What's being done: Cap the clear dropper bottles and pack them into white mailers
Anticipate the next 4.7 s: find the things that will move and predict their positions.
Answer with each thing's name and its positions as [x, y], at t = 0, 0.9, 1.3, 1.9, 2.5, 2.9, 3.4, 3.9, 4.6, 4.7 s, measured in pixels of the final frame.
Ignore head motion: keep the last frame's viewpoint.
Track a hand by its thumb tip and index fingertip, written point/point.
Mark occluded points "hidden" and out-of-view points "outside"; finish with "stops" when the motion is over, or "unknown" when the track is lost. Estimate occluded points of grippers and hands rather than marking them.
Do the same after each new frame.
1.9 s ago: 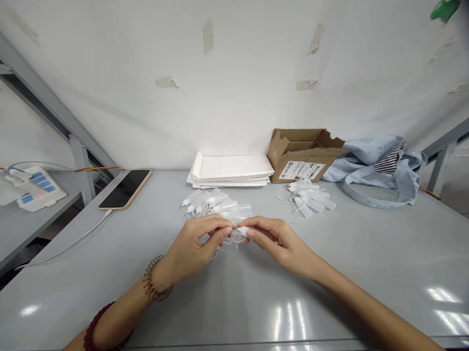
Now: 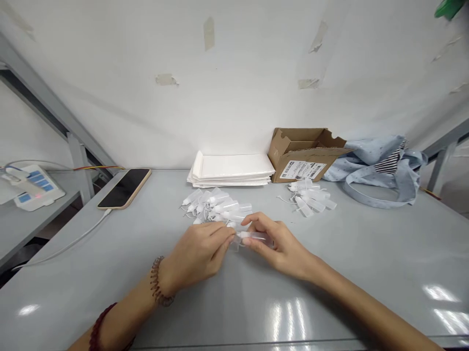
clear dropper bottle with white cap: [252, 237] [239, 226] [239, 226] [239, 226] hidden hidden hidden hidden hidden hidden
clear dropper bottle with white cap: hidden hidden [300, 204] [273, 209] [260, 220] [253, 229] [251, 232] [249, 233] [248, 239] [248, 239]
left hand: [229, 236]/[236, 240] [206, 205]/[204, 198] [210, 208]/[210, 203] [232, 229]/[235, 219] [230, 228]/[235, 233] [231, 228]/[236, 235] [232, 229]/[239, 236] [231, 232]/[238, 237] [232, 238]/[241, 246] [232, 239]/[241, 247]
right hand: [246, 239]/[243, 227] [307, 202]/[308, 203] [299, 206]/[297, 203] [265, 212]/[266, 197] [259, 224]/[253, 213] [256, 232]/[247, 223] [254, 234]/[246, 225] [263, 231]/[246, 226] [260, 238]/[242, 233] [259, 239]/[241, 233]

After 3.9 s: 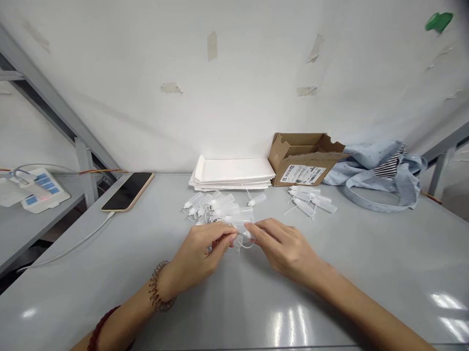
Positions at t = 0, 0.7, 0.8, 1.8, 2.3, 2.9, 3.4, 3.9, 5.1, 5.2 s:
clear dropper bottle with white cap: [257, 200] [257, 200] [257, 200] [257, 201] [267, 201] [260, 221] [259, 221] [252, 226] [252, 232] [251, 232]
left hand: [232, 235]/[240, 240] [234, 241]/[242, 249] [234, 242]/[242, 250] [219, 232]/[220, 246] [218, 221]/[208, 240] [234, 234]/[239, 227] [229, 227]/[233, 229] [229, 229]/[235, 233] [229, 235]/[237, 239] [229, 235]/[236, 239]
right hand: [264, 234]/[247, 229] [261, 241]/[243, 235] [260, 242]/[242, 236] [264, 210]/[254, 199] [270, 204]/[263, 199] [266, 215]/[255, 223] [264, 215]/[254, 224] [261, 220]/[254, 231] [255, 226]/[245, 229] [255, 227]/[243, 229]

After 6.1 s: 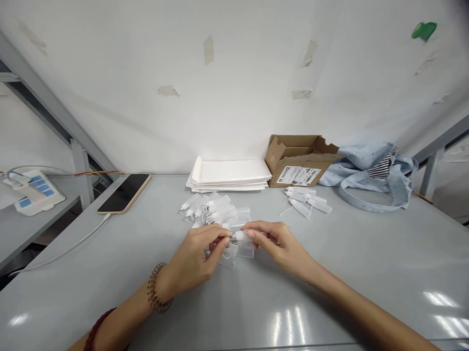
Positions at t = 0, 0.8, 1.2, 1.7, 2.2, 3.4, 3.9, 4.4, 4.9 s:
clear dropper bottle with white cap: [245, 236] [253, 247] [253, 247] [253, 247] [253, 247] hidden hidden hidden hidden
clear dropper bottle with white cap: hidden hidden [298, 204] [281, 203] [259, 223] [248, 235] [247, 236] stops
left hand: [226, 239]/[233, 244] [217, 223]/[221, 225] [215, 219]/[219, 221] [229, 232]/[232, 224] [229, 232]/[235, 240] [228, 233]/[238, 236] [229, 237]/[239, 238] [230, 239]/[239, 241] [231, 240]/[242, 243]
right hand: [248, 231]/[239, 237] [297, 200]/[297, 196] [300, 207]/[297, 208] [273, 206]/[277, 207] [257, 229]/[255, 222] [253, 237]/[243, 231] [261, 236]/[244, 232] [257, 240]/[242, 236] [256, 242]/[240, 235]

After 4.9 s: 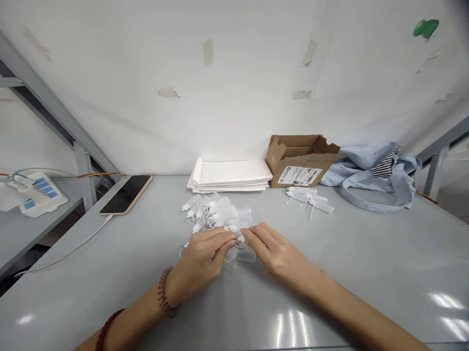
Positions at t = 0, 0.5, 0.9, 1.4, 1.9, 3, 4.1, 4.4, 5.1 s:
clear dropper bottle with white cap: [245, 240] [247, 229] [247, 240] [247, 240] [247, 240] hidden hidden hidden hidden
clear dropper bottle with white cap: hidden hidden hidden hidden [292, 188] [250, 228] [248, 233] [246, 236] [250, 232]
left hand: [232, 241]/[242, 243] [227, 228]/[235, 231] [217, 218]/[221, 224] [216, 216]/[219, 219] [219, 222]/[224, 225] [228, 230]/[235, 230] [229, 235]/[237, 234] [229, 238]/[238, 237] [231, 238]/[239, 229]
right hand: [257, 242]/[241, 236] [258, 232]/[247, 222] [297, 194]/[291, 189] [302, 193]/[294, 188] [294, 193]/[288, 182] [258, 233]/[244, 222] [269, 235]/[243, 228] [264, 240]/[240, 232] [263, 235]/[242, 226]

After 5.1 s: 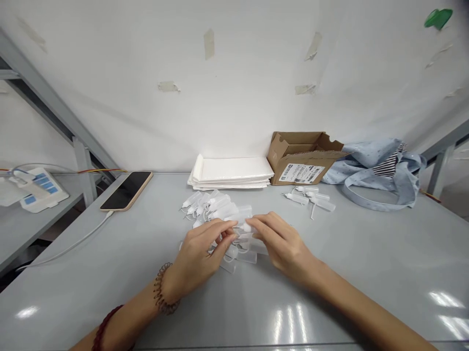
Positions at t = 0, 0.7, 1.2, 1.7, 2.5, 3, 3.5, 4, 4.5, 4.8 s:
clear dropper bottle with white cap: hidden hidden hidden [284, 196] [260, 231] [253, 241] [253, 243] [254, 247] stops
left hand: [231, 235]/[240, 226] [228, 235]/[236, 236] [220, 225]/[223, 230] [221, 221]/[224, 221] [227, 225]/[233, 230] [233, 233]/[240, 239] [234, 235]/[242, 244] [236, 241]/[243, 253] stops
right hand: [264, 232]/[243, 223] [261, 236]/[241, 226] [287, 196]/[284, 191] [286, 193]/[279, 185] [260, 226]/[254, 217] [250, 242]/[246, 239] [249, 245]/[244, 241] [249, 251]/[248, 247] stops

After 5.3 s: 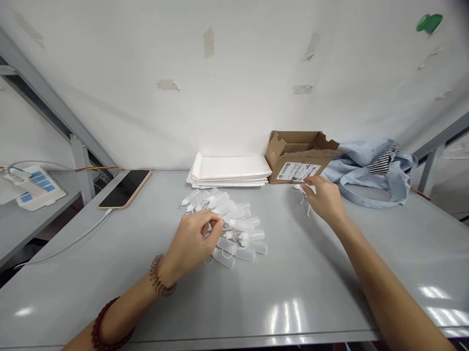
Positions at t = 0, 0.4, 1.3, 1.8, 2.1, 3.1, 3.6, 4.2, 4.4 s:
clear dropper bottle with white cap: hidden hidden [265, 210] [261, 217] [259, 218] [253, 227] stops
left hand: [220, 222]/[223, 228] [216, 215]/[218, 217] [236, 234]/[240, 231] [231, 227]/[233, 232] [230, 228]/[233, 233] [231, 229]/[235, 235] stops
right hand: [304, 185]/[300, 182] [304, 192]/[299, 188] [260, 217]/[259, 205] [260, 221]/[253, 211] [260, 222]/[250, 213] [258, 231]/[245, 222] stops

